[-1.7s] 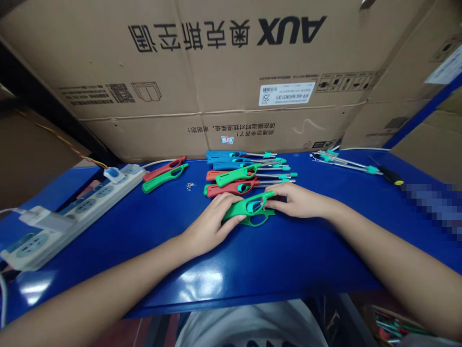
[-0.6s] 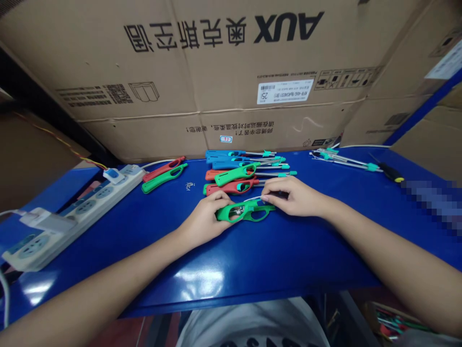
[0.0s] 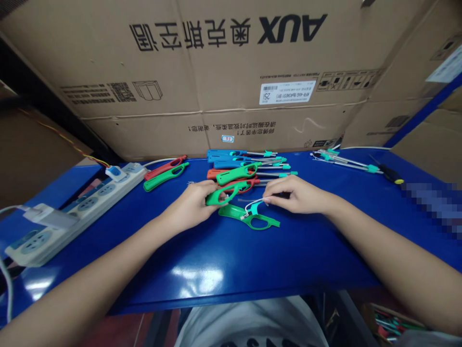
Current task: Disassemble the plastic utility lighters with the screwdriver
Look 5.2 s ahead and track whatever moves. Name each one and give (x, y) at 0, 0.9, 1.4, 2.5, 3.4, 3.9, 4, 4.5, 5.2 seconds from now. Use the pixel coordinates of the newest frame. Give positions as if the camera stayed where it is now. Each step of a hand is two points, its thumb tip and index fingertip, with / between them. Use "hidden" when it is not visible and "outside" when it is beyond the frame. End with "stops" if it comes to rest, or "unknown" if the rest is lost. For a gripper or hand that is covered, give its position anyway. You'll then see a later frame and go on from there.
green lighter upper shell: (222, 196) (227, 193) (246, 235) (228, 193) (240, 217) (245, 219) (244, 219) (253, 226) (242, 230)
green lighter lower shell: (249, 218) (249, 218) (249, 218) (249, 218) (249, 218) (253, 221) (252, 221) (253, 229) (242, 233)
lighter mechanism with metal tube: (255, 205) (250, 213) (270, 209) (261, 220) (331, 157) (329, 155) (328, 155) (340, 160) (340, 160)
red lighter upper shell: (242, 186) (242, 186) (242, 186) (242, 186) (242, 186) (242, 186) (242, 186) (233, 201) (238, 199)
left hand: (225, 200)/(218, 200) (252, 208)/(247, 207) (256, 259)/(258, 236) (251, 205)/(247, 210) (236, 224)/(247, 204) (238, 227)/(248, 214) (239, 228)/(249, 211) (244, 232)/(255, 218) (229, 239)/(238, 229)
right hand: (268, 200)/(270, 207) (257, 209)/(256, 212) (271, 203)/(272, 207) (267, 214)/(264, 218) (330, 163)/(328, 158) (320, 169)/(318, 162) (321, 168)/(320, 160) (270, 201)/(269, 201) (272, 193)/(269, 193)

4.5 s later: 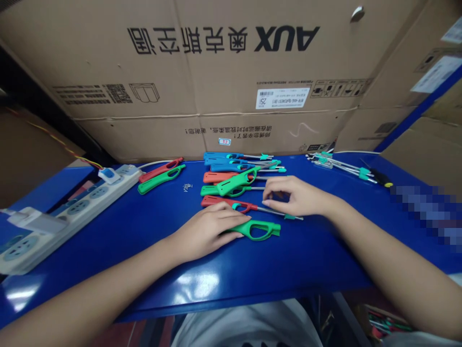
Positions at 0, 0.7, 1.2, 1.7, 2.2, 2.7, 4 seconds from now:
green lighter upper shell: (249, 229) (238, 233) (158, 153) (162, 164) (158, 168) stops
green lighter lower shell: (249, 232) (238, 236) (157, 156) (162, 167) (158, 171) stops
red lighter upper shell: (230, 203) (235, 201) (232, 204) (235, 216) (239, 216) (243, 215) (233, 201)
left hand: (241, 235)/(252, 221) (225, 242)/(235, 232) (157, 157)/(151, 154) (161, 169)/(159, 166) (237, 226)/(239, 209) (240, 224)/(244, 212) (238, 208)/(236, 200)
right hand: (266, 204)/(265, 204) (268, 196)/(265, 196) (249, 213)/(247, 200) (254, 221)/(250, 207) (249, 227)/(253, 211) (249, 226)/(254, 208) (254, 205)/(258, 209)

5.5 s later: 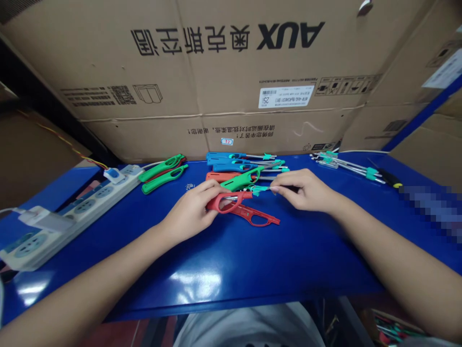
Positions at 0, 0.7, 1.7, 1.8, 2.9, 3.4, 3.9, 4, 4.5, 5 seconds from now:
red lighter upper shell: (228, 201) (221, 204) (239, 216) (240, 217) (242, 213) (247, 213) (246, 217) (245, 218) (199, 204) (166, 173)
red lighter lower shell: (251, 215) (251, 215) (251, 215) (259, 217) (253, 213) (247, 216) (246, 220) (245, 221) (199, 207) (166, 177)
lighter mechanism with metal tube: (260, 190) (242, 202) (326, 162) (327, 162) (340, 165) (340, 165) hidden hidden hidden hidden
green lighter upper shell: (240, 180) (240, 180) (240, 180) (240, 180) (240, 180) (241, 181) (241, 183) (241, 185) (239, 185) (239, 190)
left hand: (217, 203)/(231, 199) (246, 206)/(242, 216) (236, 218)/(247, 208) (234, 219)/(246, 208) (236, 222)/(250, 198) (244, 222)/(251, 206) (232, 221)/(237, 215) (231, 222)/(236, 217) (179, 213)/(187, 207) (160, 183)/(156, 180)
right hand: (273, 191)/(274, 199) (254, 202)/(255, 211) (327, 161)/(325, 163) unknown

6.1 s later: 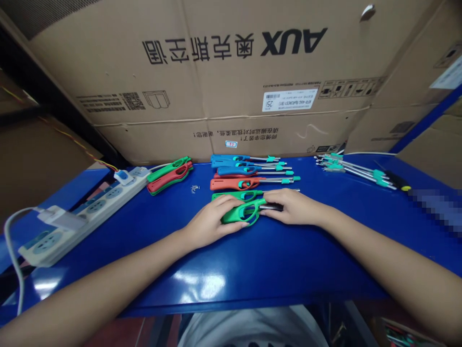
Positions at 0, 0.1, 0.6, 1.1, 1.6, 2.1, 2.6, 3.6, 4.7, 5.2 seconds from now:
green lighter upper shell: (242, 212) (242, 212) (243, 212) (238, 203) (227, 188) (234, 210) (216, 196) (235, 207) (245, 225) (243, 216)
lighter mechanism with metal tube: hidden hidden hidden (253, 208) (254, 211) (255, 203) (284, 173) (249, 208) (333, 162) (338, 165)
left hand: (247, 227)/(247, 207) (247, 227)/(248, 207) (248, 226)/(248, 207) (243, 216)/(244, 199) (232, 204)/(233, 192) (240, 215)/(237, 211) (230, 204)/(222, 203) (241, 222)/(243, 198) (244, 232)/(250, 219) (234, 224)/(238, 215)
right hand: (261, 214)/(261, 214) (261, 213)/(260, 213) (259, 212)/(256, 215) (258, 210)/(262, 216) (262, 208)/(267, 215) (264, 202)/(266, 206) (289, 171)/(297, 182) (252, 212)/(249, 204) (333, 162)/(338, 155) (348, 175)/(345, 171)

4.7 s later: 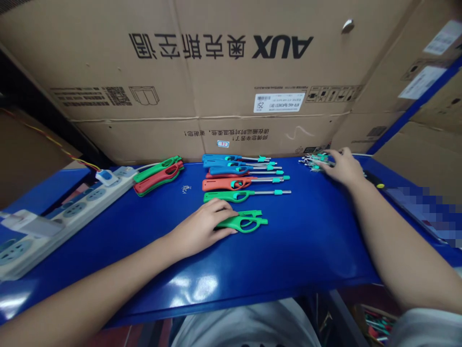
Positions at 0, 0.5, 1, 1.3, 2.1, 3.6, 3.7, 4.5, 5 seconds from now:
red lighter upper shell: (158, 177) (158, 177) (158, 177) (158, 177) (158, 177) (178, 179) (175, 183) (168, 186) (163, 189)
red lighter lower shell: (158, 180) (158, 180) (158, 180) (158, 180) (158, 180) (178, 182) (175, 187) (168, 189) (163, 191)
green lighter upper shell: (238, 224) (235, 215) (234, 215) (216, 203) (159, 165) (175, 174) (172, 173) (161, 177) (161, 177)
green lighter lower shell: (245, 214) (237, 212) (234, 218) (215, 206) (159, 168) (175, 177) (172, 176) (161, 180) (161, 180)
lighter mechanism with metal tube: (319, 162) (323, 165) (321, 166) (329, 169) hidden hidden hidden hidden hidden
green lighter upper shell: (228, 196) (228, 196) (228, 196) (228, 196) (243, 218) (240, 217) (240, 216) (238, 217) (241, 210)
left hand: (236, 231)/(243, 217) (227, 223)/(230, 215) (224, 224)/(228, 212) (203, 212)/(212, 200) (152, 173)/(154, 164) (191, 180)/(189, 175) (176, 185)/(175, 181) (209, 200)/(204, 192) (239, 221)/(242, 209)
right hand: (319, 162)/(323, 156) (332, 174)/(329, 171) (327, 160)/(324, 155) (275, 175)/(271, 170) (255, 226)/(253, 209) (250, 228)/(257, 212) (250, 227)/(257, 213) (250, 229)/(255, 212) (254, 206)/(252, 205)

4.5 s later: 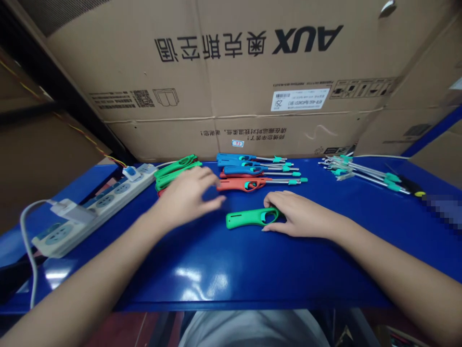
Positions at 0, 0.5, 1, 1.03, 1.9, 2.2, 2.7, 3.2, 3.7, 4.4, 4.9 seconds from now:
green lighter upper shell: (251, 218) (255, 211) (238, 191) (237, 194) (218, 174) (224, 182) (222, 180) (225, 181) (237, 198) (230, 195) (225, 190)
lighter mechanism with metal tube: hidden hidden (261, 207) (261, 207) (267, 181) (265, 183) (266, 205) (264, 214) (250, 220) (253, 211) (247, 207)
left hand: (223, 199)/(219, 191) (253, 222)/(256, 211) (241, 206)/(240, 189) (243, 209)/(241, 192) (226, 182)/(225, 182) (238, 194)/(236, 193) (239, 190)/(236, 193) (237, 189)/(229, 207) (258, 208)/(250, 225) (256, 212)/(248, 222) (251, 210)/(245, 214)
right hand: (264, 231)/(269, 214) (269, 208)/(266, 207) (266, 204)/(269, 210) (265, 204)/(270, 210) (280, 184)/(280, 186) (277, 191)/(270, 188) (274, 198)/(271, 201) (271, 203)/(276, 212) (264, 219)/(259, 219) (270, 211)/(257, 200) (271, 209)/(258, 201)

